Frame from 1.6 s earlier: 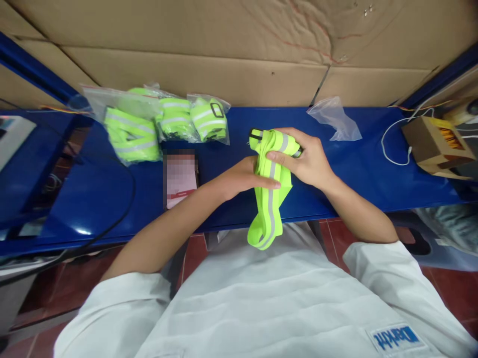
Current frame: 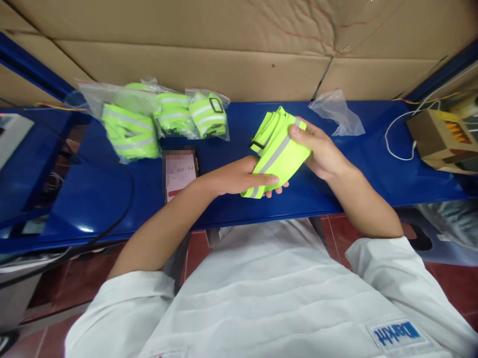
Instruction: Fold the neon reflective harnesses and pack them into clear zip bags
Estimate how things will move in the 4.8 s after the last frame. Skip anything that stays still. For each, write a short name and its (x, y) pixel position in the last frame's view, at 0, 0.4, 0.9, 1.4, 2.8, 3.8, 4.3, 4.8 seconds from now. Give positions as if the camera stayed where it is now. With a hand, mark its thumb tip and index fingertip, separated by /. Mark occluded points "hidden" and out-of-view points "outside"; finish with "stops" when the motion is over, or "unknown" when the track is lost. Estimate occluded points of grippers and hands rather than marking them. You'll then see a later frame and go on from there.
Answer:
neon reflective harness: (278, 152) (275, 153) (282, 144) (288, 132) (259, 141) (268, 158) (270, 161) (263, 158)
clear zip bag: (338, 112) (338, 112) (338, 112) (338, 112) (324, 105) (296, 112) (276, 117) (281, 102)
left hand: (287, 181)/(284, 183) (277, 183)/(273, 190) (281, 175)/(270, 179) (278, 148)/(263, 138) (269, 141)/(265, 128) (281, 161)/(265, 144) (277, 164)/(270, 136) (277, 153)/(274, 144)
right hand: (289, 125)/(277, 130) (285, 128)/(270, 132) (293, 114)/(269, 138) (302, 103)/(269, 124) (321, 102)/(329, 92) (297, 124)/(291, 119) (284, 136)/(272, 132) (282, 143)/(269, 139)

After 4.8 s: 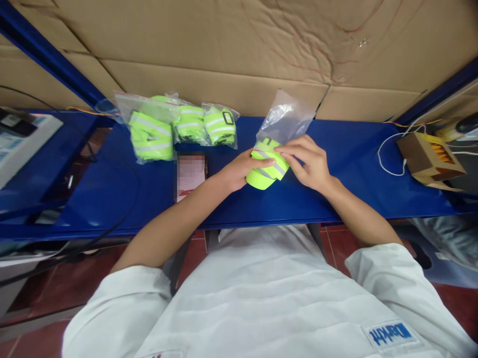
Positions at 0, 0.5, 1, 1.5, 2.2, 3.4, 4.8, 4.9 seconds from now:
neon reflective harness: (267, 165) (263, 150) (259, 148) (260, 146) (265, 149) (265, 148) (269, 157) (271, 160)
clear zip bag: (286, 118) (270, 111) (275, 117) (274, 116) (277, 112) (272, 116) (302, 137) (304, 139)
left hand: (281, 161)/(278, 153) (274, 145)/(262, 139) (266, 139)/(256, 136) (263, 134)/(257, 135) (263, 133)/(267, 134) (258, 133)/(268, 133) (276, 168)/(274, 135) (271, 169)/(278, 142)
right hand: (285, 152)/(274, 149) (289, 147)/(283, 149) (279, 156)/(284, 162) (280, 152)/(284, 152) (295, 142)/(295, 142) (289, 141)/(286, 132) (276, 158)/(277, 148) (277, 157)/(277, 153)

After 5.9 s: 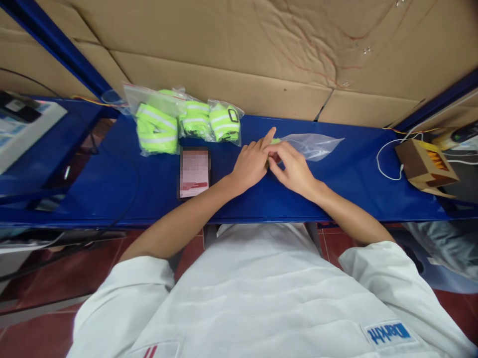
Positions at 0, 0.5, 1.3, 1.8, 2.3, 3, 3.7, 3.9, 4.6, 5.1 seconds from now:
neon reflective harness: (274, 143) (270, 151) (276, 163) (273, 153) (268, 148) (277, 153) (261, 144) (260, 142) (259, 140) (258, 139)
clear zip bag: (312, 146) (274, 109) (280, 130) (283, 118) (296, 103) (307, 103) (290, 99) (286, 98) (272, 76) (283, 78)
left hand: (267, 155)/(274, 131) (276, 139)/(274, 133) (283, 160)/(280, 142) (281, 141)/(273, 139) (269, 134)/(269, 134) (278, 138)/(275, 133) (261, 128)/(256, 127) (258, 130)/(254, 128) (258, 123)/(244, 126) (253, 125)/(243, 119)
right hand: (272, 157)/(265, 151) (296, 140)/(295, 138) (288, 135)/(297, 134) (293, 143)/(296, 134) (288, 148)/(291, 145) (292, 137)/(302, 147) (271, 145)/(281, 146) (273, 141)/(276, 139) (285, 133)/(280, 126) (281, 142)/(275, 139)

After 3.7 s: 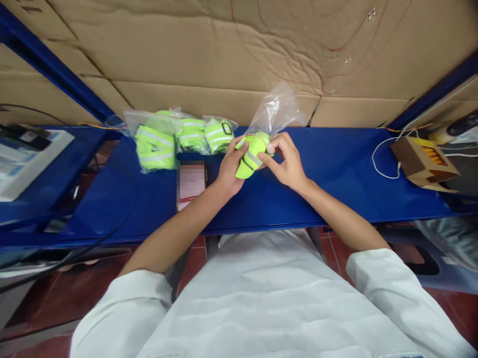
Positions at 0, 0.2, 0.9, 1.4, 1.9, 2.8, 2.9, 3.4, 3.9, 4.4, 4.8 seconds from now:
neon reflective harness: (252, 154) (252, 153) (250, 151) (250, 149) (247, 151) (262, 153) (263, 149) (270, 154) (262, 156) (276, 174) (280, 172)
clear zip bag: (275, 111) (271, 111) (255, 92) (267, 93) (266, 92) (278, 131) stops
left hand: (251, 140)/(247, 139) (249, 141)/(245, 140) (247, 136)/(236, 139) (243, 138)/(234, 132) (244, 138)/(245, 135) (272, 166)/(251, 122) (270, 163)/(246, 118) (265, 149)/(264, 144) (256, 143)/(252, 140) (263, 146)/(259, 148) (276, 168)/(262, 141)
right hand: (261, 155)/(272, 155) (263, 151)/(267, 148) (274, 143)/(269, 136) (271, 151)/(266, 149) (268, 152)/(277, 135) (269, 153)/(271, 138) (276, 148)/(276, 136) (282, 140)/(273, 147) (263, 171)/(264, 157) (262, 176)/(260, 160) (265, 171)/(263, 155)

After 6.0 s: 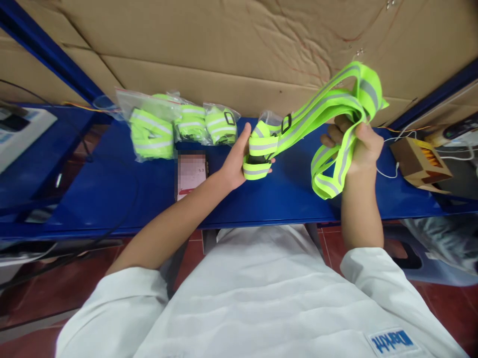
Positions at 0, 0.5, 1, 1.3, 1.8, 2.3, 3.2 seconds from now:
neon reflective harness: (321, 114) (343, 117) (320, 144) (308, 159) (324, 164) (324, 164) (320, 170)
left hand: (249, 118)/(274, 139) (282, 163)/(266, 139) (270, 153)/(259, 144) (272, 147)/(261, 142) (273, 145)/(260, 133) (271, 163)/(269, 155) (274, 165)/(269, 161)
right hand: (357, 124)/(350, 124) (391, 103)/(367, 105) (353, 146)/(361, 137) (317, 154)/(316, 119) (281, 156)/(267, 144) (283, 155)/(271, 138) (289, 151)/(280, 144)

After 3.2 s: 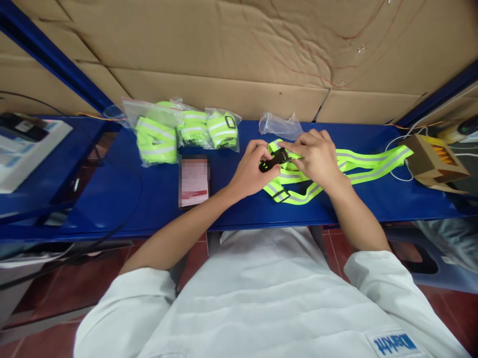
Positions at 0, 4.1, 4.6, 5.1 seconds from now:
neon reflective harness: (321, 171) hidden hidden (327, 145)

